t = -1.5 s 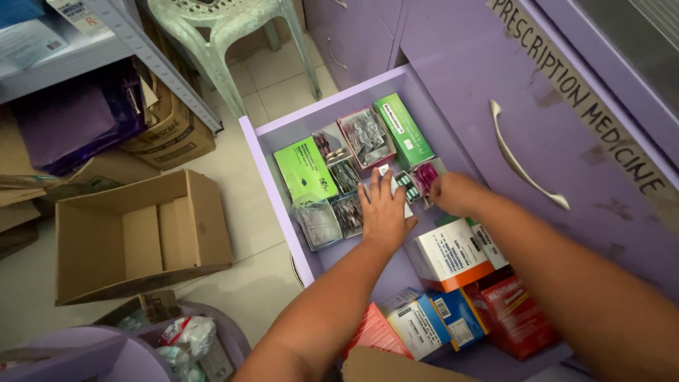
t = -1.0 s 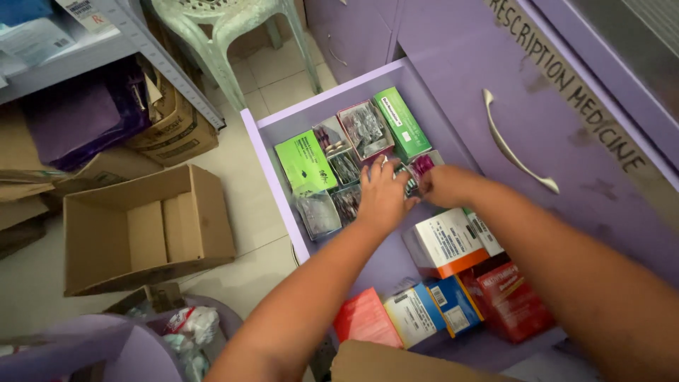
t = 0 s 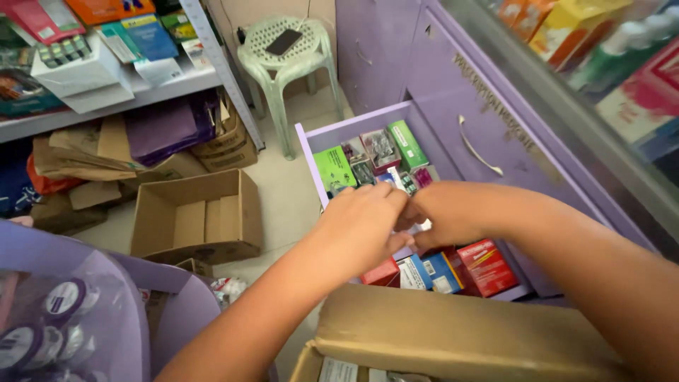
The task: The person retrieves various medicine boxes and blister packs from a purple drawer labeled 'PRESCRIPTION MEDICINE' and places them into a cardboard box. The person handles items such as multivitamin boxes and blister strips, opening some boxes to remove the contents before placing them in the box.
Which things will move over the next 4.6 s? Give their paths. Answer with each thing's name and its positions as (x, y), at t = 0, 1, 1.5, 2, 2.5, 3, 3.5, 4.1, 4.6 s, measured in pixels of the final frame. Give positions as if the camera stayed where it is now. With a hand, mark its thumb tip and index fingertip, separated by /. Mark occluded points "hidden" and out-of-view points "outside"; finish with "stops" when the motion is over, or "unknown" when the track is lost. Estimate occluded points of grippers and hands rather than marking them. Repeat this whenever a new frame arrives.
right hand: (422, 249)/(394, 235) outside outside outside outside outside outside outside outside

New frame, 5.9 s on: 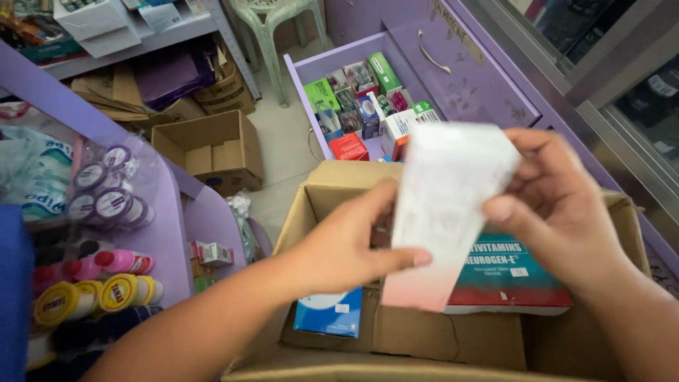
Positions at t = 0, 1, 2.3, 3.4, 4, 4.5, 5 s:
long pink and white medicine box: (443, 212) (415, 196) (524, 243) (520, 117) (496, 108) (502, 91) (472, 77)
left hand: (424, 263)/(425, 203) (399, 199)/(398, 152) (475, 243)/(521, 195) (449, 158)/(450, 108) (443, 138)/(451, 70) (446, 125)/(434, 55) (415, 111)/(408, 67)
right hand: (494, 197)/(500, 148) (441, 232)/(442, 195) (502, 270)/(517, 224) (512, 175)/(523, 96) (488, 150)/(510, 76) (501, 133)/(547, 62) (514, 98)/(557, 16)

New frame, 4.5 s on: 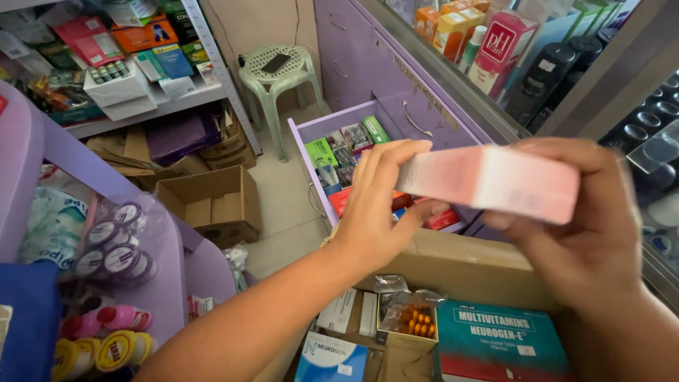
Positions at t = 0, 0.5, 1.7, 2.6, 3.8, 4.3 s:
long pink and white medicine box: (488, 181) (460, 165) (476, 189) (457, 181) (437, 151) (469, 126)
left hand: (438, 204)/(424, 145) (407, 189)/(400, 152) (443, 215)/(446, 165) (423, 202)/(432, 163) (448, 188)/(369, 112) (451, 206)/(435, 130)
right hand: (491, 219)/(526, 161) (499, 183)/(531, 122) (473, 211)/(473, 165) (489, 201)/(500, 149) (458, 210)/(511, 179) (441, 235)/(474, 203)

